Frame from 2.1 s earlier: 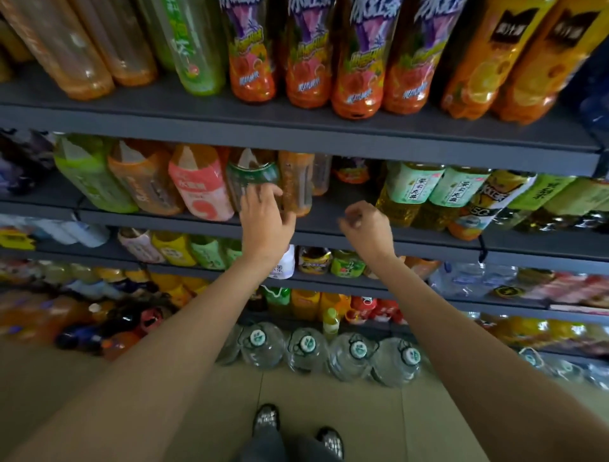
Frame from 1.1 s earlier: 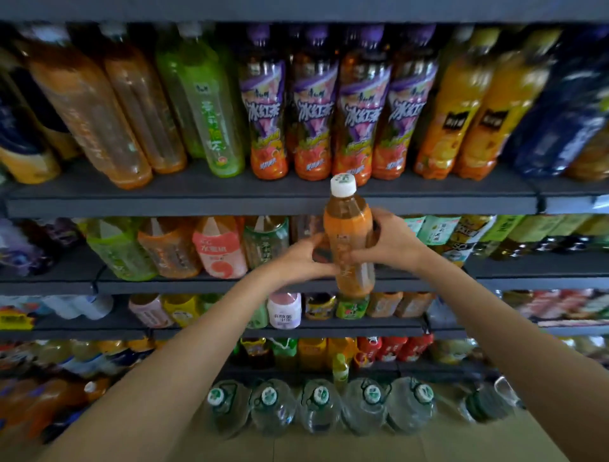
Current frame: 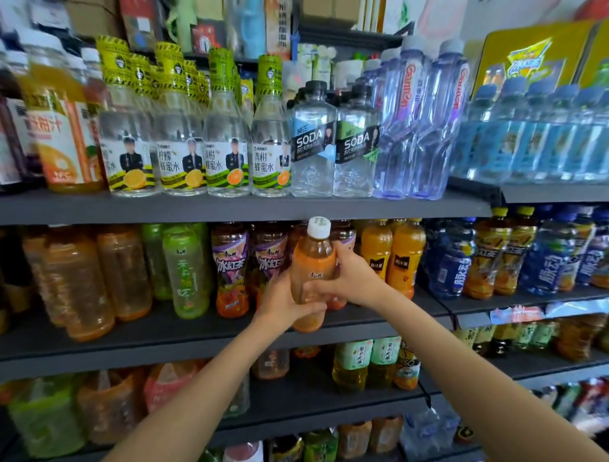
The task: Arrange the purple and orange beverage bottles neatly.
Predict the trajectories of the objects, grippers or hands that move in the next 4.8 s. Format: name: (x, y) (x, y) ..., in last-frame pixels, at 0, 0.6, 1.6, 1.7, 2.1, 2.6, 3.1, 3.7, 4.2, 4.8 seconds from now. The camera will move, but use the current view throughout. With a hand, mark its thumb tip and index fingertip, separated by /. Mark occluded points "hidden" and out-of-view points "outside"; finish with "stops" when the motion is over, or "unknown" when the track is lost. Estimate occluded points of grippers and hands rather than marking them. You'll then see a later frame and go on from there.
amber tea bottle with white cap: (312, 276) (282, 300) outside (7, 301) (30, 292) (44, 287) (47, 295) stops
purple grape juice bottle: (8, 133) (8, 133) (8, 133) (8, 133) (8, 133) (8, 133) (8, 133) outside outside outside
orange juice bottle with white cap: (57, 116) (57, 116) (57, 116) (57, 116) (57, 116) (57, 116) (57, 116) (59, 120) (38, 115) (72, 124)
left hand: (327, 305)/(308, 272) (300, 328)/(287, 295) (9, 334)/(4, 302) (30, 326)/(23, 300) (44, 309)/(38, 286) (56, 301)/(33, 285) outside outside outside outside
right hand: (302, 286)/(314, 250) (270, 300)/(283, 265) (47, 303)/(86, 273) (49, 306)/(97, 269) (53, 302)/(99, 274) (74, 297)/(108, 277) outside (40, 149)/(93, 128) outside/(10, 108) (7, 145)/(25, 124)

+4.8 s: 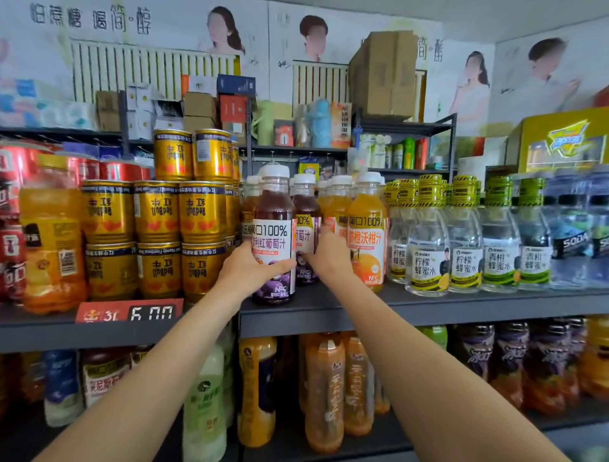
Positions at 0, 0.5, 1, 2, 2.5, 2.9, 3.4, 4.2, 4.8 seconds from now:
purple grape juice bottle: (273, 236) (303, 234) (301, 229) (298, 235) stops
orange juice bottle with white cap: (367, 233) (365, 232) (343, 232) hidden hidden (344, 235) stops
red pomegranate juice bottle: (105, 379) (105, 379) (105, 379) (97, 380) (71, 397) (129, 418) (344, 241) (383, 234) hidden
left hand: (293, 260)/(273, 245) (325, 256)/(301, 247) (324, 260)/(286, 241) outside outside/(10, 415) outside/(143, 366) (380, 261)/(349, 223) (341, 252)/(347, 232) (75, 427)/(90, 407)
right hand: (310, 251)/(319, 234) (349, 248)/(386, 232) (338, 240)/(374, 218) (67, 379)/(110, 336) (25, 421)/(71, 363) (43, 431)/(93, 368) (316, 238)/(344, 193) (364, 205)/(393, 183) (113, 410)/(118, 396)

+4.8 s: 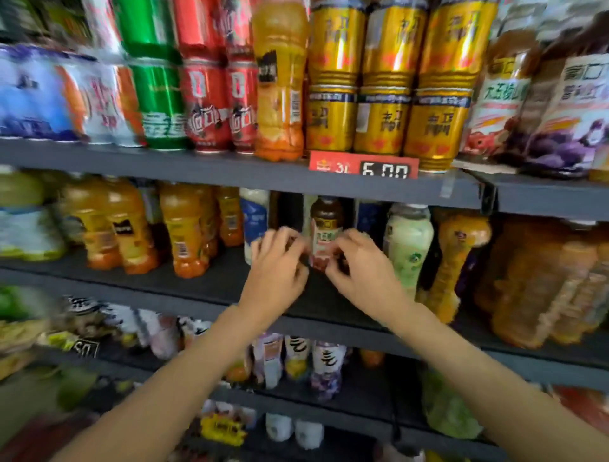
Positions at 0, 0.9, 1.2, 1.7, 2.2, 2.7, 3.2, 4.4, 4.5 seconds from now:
brown hawthorn juice bottle: (325, 231) (290, 255) (417, 150) (556, 49) (527, 65) (514, 105) stops
pale green milk tea bottle: (406, 250) (406, 250) (406, 250) (406, 250) (406, 250) (406, 250) (366, 264) (383, 245) (383, 245)
blue-label milk tea bottle: (254, 221) (254, 221) (254, 221) (254, 221) (254, 221) (254, 221) (254, 221) (291, 247) (315, 251)
left hand: (300, 265)/(304, 254) (285, 300)/(277, 253) (394, 243)/(377, 177) (539, 134)/(508, 58) (504, 145)/(490, 81) (375, 271)/(383, 267) (279, 269)/(284, 253) (296, 260)/(294, 242) (320, 266)/(316, 246)
right hand: (329, 260)/(328, 249) (257, 287)/(281, 244) (346, 227)/(365, 178) (504, 75)/(532, 106) (504, 117)/(562, 68) (393, 277)/(426, 245) (337, 280)/(375, 277) (334, 237)/(345, 245) (368, 242)/(384, 244)

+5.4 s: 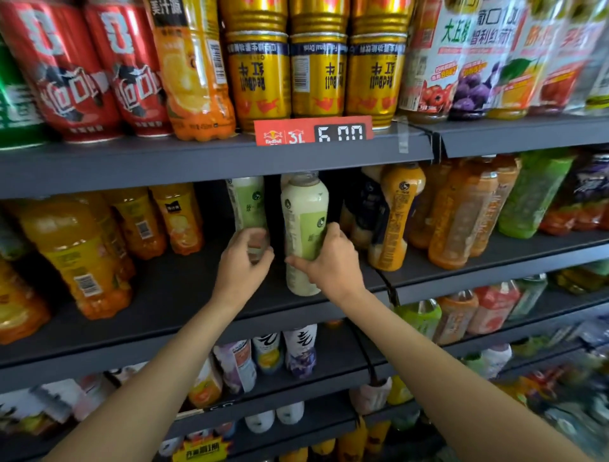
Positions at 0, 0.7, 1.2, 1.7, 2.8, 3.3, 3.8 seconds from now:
pale green milk tea bottle: (304, 233) (260, 229) stops
left hand: (269, 247)/(265, 233) (265, 245)/(248, 222) (132, 292)/(120, 268) (8, 336)/outside outside outside outside
right hand: (286, 257)/(321, 235) (292, 268)/(302, 244) (185, 265)/(186, 247) (80, 285)/(99, 251) outside outside outside

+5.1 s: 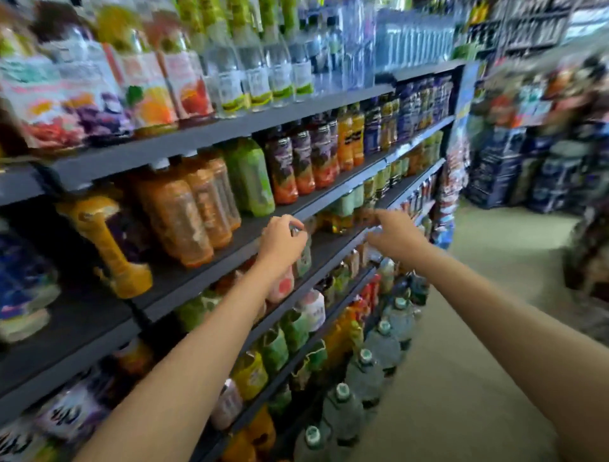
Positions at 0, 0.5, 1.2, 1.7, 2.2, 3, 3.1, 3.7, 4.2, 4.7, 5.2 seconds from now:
iced tea bottle with yellow cap: hidden (400, 112) (384, 121) (394, 121) (384, 129) (331, 157) (326, 159) (297, 169) (283, 170) (294, 157) (294, 157)
left hand: (300, 231)/(301, 227) (388, 150)/(379, 141) (384, 134)/(376, 127) (400, 134)/(386, 125) (394, 140)/(382, 131) (348, 159)/(328, 155) (343, 162)/(324, 158) (314, 170)/(290, 168) (297, 171)/(273, 169) (346, 144)/(340, 132) (351, 142)/(336, 141)
right hand: (365, 231)/(370, 226) (422, 155)/(433, 145) (386, 118)/(390, 113) (395, 127)/(400, 118) (396, 138)/(393, 121) (347, 168)/(337, 158) (343, 164)/(337, 157) (317, 172)/(311, 169) (313, 177)/(306, 163) (351, 126)/(348, 125) (362, 133)/(360, 123)

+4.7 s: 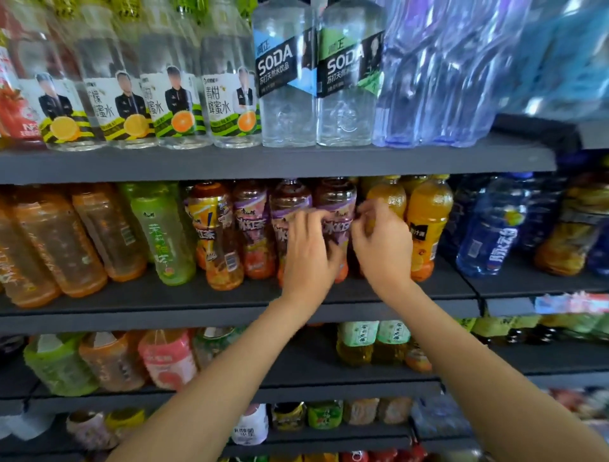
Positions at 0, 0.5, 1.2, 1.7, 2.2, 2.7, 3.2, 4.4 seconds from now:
Minute Maid orange drink bottle: (385, 205) (384, 228) (115, 298) outside outside outside outside hidden
left hand: (328, 244)/(326, 218) (396, 237)/(368, 221) (160, 326)/(122, 276) outside outside outside outside (322, 294)/(325, 267)
right hand: (359, 215)/(361, 209) (413, 232)/(425, 211) (64, 312)/(121, 236) outside outside outside outside (382, 307)/(419, 299)

